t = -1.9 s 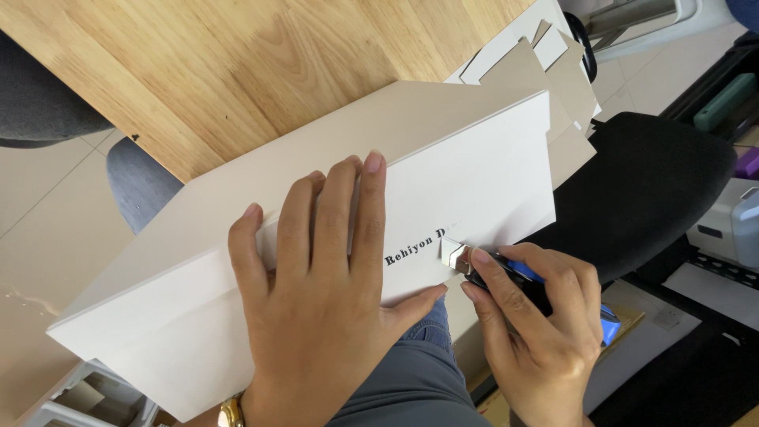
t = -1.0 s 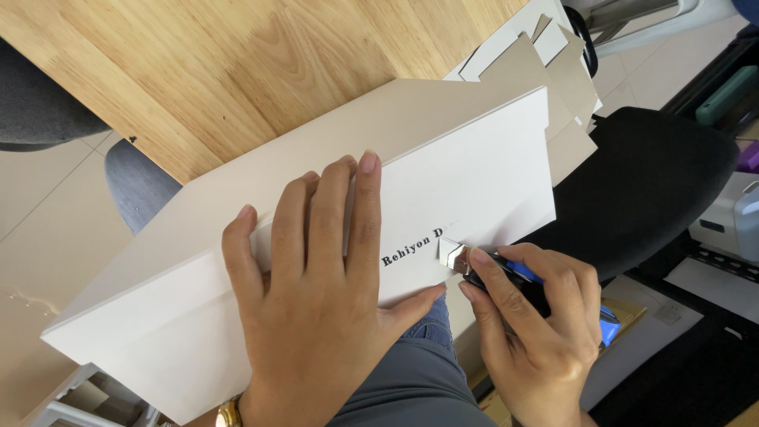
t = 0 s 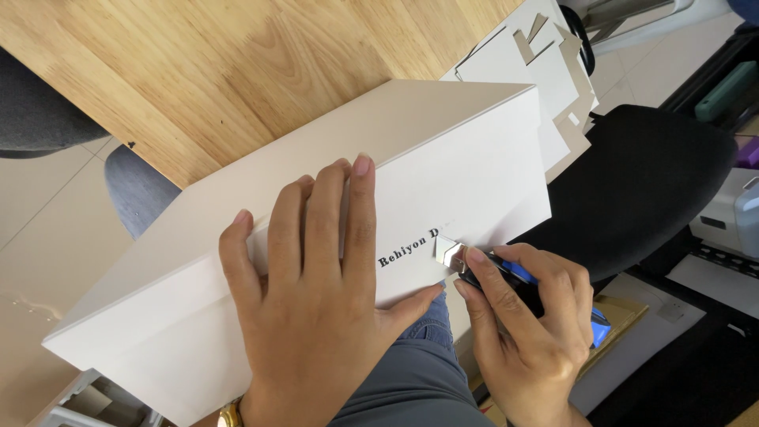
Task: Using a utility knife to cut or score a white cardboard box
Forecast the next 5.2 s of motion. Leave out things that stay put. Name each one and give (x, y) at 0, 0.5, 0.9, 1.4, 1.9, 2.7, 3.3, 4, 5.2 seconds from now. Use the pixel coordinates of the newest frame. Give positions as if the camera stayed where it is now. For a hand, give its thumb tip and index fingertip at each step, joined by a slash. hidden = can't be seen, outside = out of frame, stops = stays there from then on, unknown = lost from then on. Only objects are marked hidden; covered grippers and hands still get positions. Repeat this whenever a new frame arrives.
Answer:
white cardboard box: (326, 232) (326, 232) (327, 232) (326, 232) (325, 231) (320, 235) (313, 281) stops
blue and black utility knife: (515, 282) (514, 281) (518, 276) (517, 274) (517, 272) (521, 279) (544, 381) (551, 420) (551, 394)
left hand: (449, 253)/(356, 163) (448, 251)/(357, 164) (447, 251)/(358, 162) (439, 248)/(356, 162) (444, 249)/(354, 161) (460, 283)/(359, 164) (448, 414)/(447, 401) outside outside/(428, 424)
right hand: (466, 272)/(474, 251) (466, 271)/(475, 250) (465, 267)/(474, 245) (466, 265)/(475, 241) (463, 265)/(473, 241) (466, 275)/(482, 256) (481, 360)/(507, 365) (477, 388)/(499, 402) (477, 363)/(496, 358)

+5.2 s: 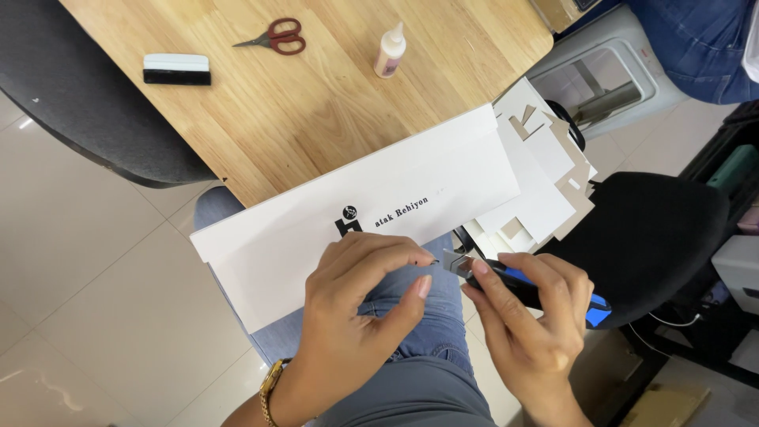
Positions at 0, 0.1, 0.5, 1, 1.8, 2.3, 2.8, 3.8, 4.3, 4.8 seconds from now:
blue and black utility knife: (522, 287) (526, 282) (527, 277) (529, 276) (520, 260) (518, 261) (522, 262) (417, 175) (457, 57) (477, 109)
left hand: (423, 274)/(427, 261) (421, 276)/(411, 269) (416, 273)/(388, 284) (394, 267)/(394, 269) (227, 279)/(213, 286) (273, 271)/(257, 294) (292, 277)/(268, 303) (221, 347)/(231, 353) (154, 363)/(185, 371) (311, 356)/(323, 377)
right hand: (469, 277)/(479, 259) (475, 275)/(485, 258) (482, 269)/(495, 253) (484, 267)/(498, 251) (484, 255)/(501, 235) (487, 256)/(502, 237) (491, 257)/(507, 239) (403, 174)/(403, 144) (438, 54)/(447, 47) (472, 74)/(474, 72)

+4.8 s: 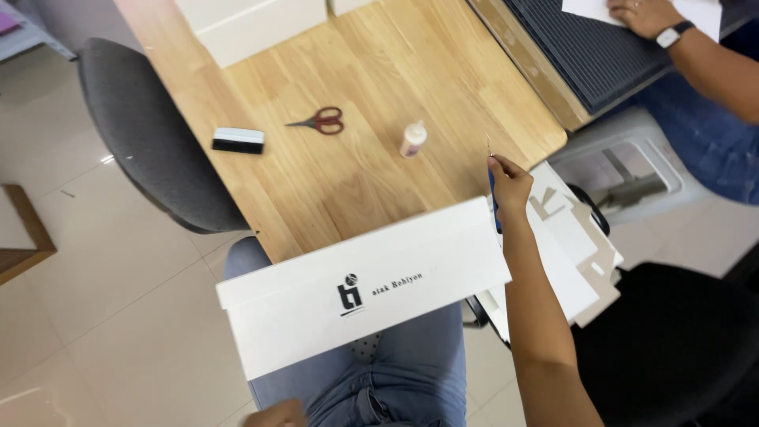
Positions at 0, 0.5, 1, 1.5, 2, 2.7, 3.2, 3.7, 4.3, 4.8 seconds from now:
white cardboard box: (362, 285) (357, 275) (301, 279) (373, 274) (345, 275) (336, 260) (336, 271) (338, 271) stops
blue and black utility knife: (493, 190) (560, 304) (546, 311) (565, 290) (503, 265) (546, 273) (483, 278) (479, 283) (480, 286) (481, 289)
left hand: (309, 411)/outside (395, 324)/(398, 334) (381, 302)/(381, 311) (413, 343)/(411, 349) (414, 325)/(378, 218) (419, 290)/(426, 247) (408, 315)/(390, 225) stops
right hand: (489, 160)/(492, 158) (565, 278)/(569, 271) (550, 288)/(554, 279) (555, 304)/(563, 273) (472, 270)/(477, 256) (522, 279)/(535, 266) (454, 294)/(456, 277) (452, 299)/(453, 281) stops

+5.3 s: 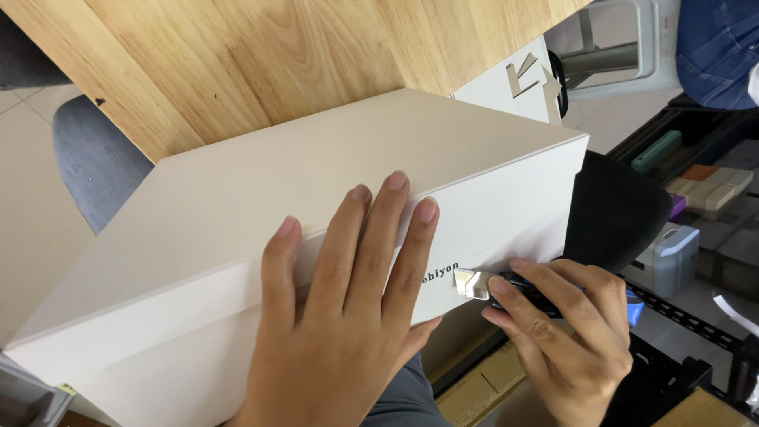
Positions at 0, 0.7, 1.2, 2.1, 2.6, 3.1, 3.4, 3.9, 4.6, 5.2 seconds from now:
white cardboard box: (314, 255) (333, 252) (347, 251) (358, 249) (356, 248) (356, 249) (357, 248) (356, 250) (313, 256) (310, 257)
blue and black utility knife: (542, 298) (537, 304) (536, 310) (538, 312) (537, 312) (535, 312) (535, 312) (538, 311) (558, 296) (553, 287)
left hand: (432, 281)/(428, 199) (449, 283)/(434, 205) (463, 290)/(436, 206) (475, 299)/(440, 205) (476, 295)/(441, 205) (477, 299)/(439, 203) (477, 297)/(440, 204) (474, 294)/(440, 205) (405, 326)/(416, 197) (404, 325)/(421, 201)
right hand: (486, 299)/(498, 278) (483, 302)/(496, 282) (483, 307)/(498, 286) (487, 308)/(501, 285) (487, 306)/(503, 285) (487, 304)/(505, 285) (485, 303)/(504, 285) (487, 301)/(507, 285) (499, 310)/(499, 291) (493, 305)/(491, 284)

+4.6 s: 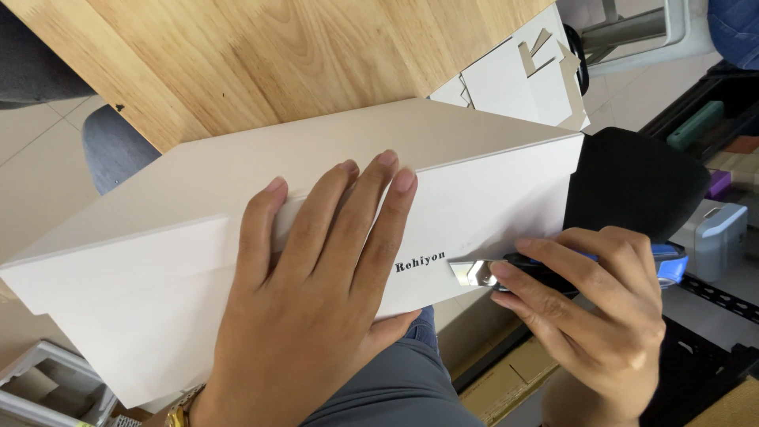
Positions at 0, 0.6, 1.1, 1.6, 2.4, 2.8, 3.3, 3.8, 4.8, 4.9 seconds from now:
blue and black utility knife: (560, 268) (554, 259) stops
right hand: (500, 286)/(499, 267) (493, 281)/(490, 260) (491, 277)/(489, 259) (491, 277)/(491, 258) (491, 274)/(491, 257) (490, 269)/(489, 251) (495, 274)/(497, 258) (489, 275)/(489, 257) (495, 278)/(489, 263) (496, 280)/(488, 264)

